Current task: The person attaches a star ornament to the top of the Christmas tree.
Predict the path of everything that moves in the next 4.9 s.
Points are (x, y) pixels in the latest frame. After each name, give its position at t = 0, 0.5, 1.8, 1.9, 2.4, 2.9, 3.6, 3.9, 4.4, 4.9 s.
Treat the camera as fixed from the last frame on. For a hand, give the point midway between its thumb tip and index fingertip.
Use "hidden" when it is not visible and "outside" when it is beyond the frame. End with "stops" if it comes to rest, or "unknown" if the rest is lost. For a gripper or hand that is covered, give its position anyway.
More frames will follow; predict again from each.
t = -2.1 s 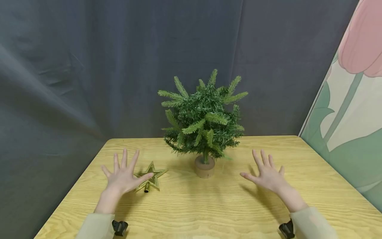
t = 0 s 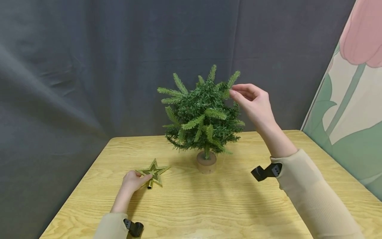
gold star tree topper: (153, 173) (154, 173) (148, 171) (148, 170) (143, 166) (130, 142) (128, 105) (134, 93) (149, 70) (175, 52)
left hand: (150, 176) (153, 179) (149, 179) (149, 178) (151, 173) (142, 150) (141, 115) (146, 102) (161, 78) (185, 62)
right hand: (234, 90) (227, 86) (215, 90) stops

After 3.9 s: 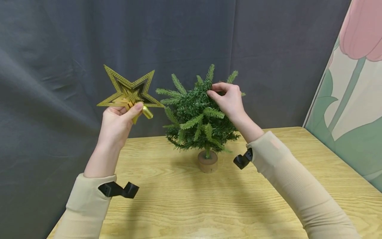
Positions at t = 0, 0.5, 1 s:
gold star tree topper: (132, 95) (146, 71) (172, 52)
left hand: (145, 103) (158, 79) (182, 63)

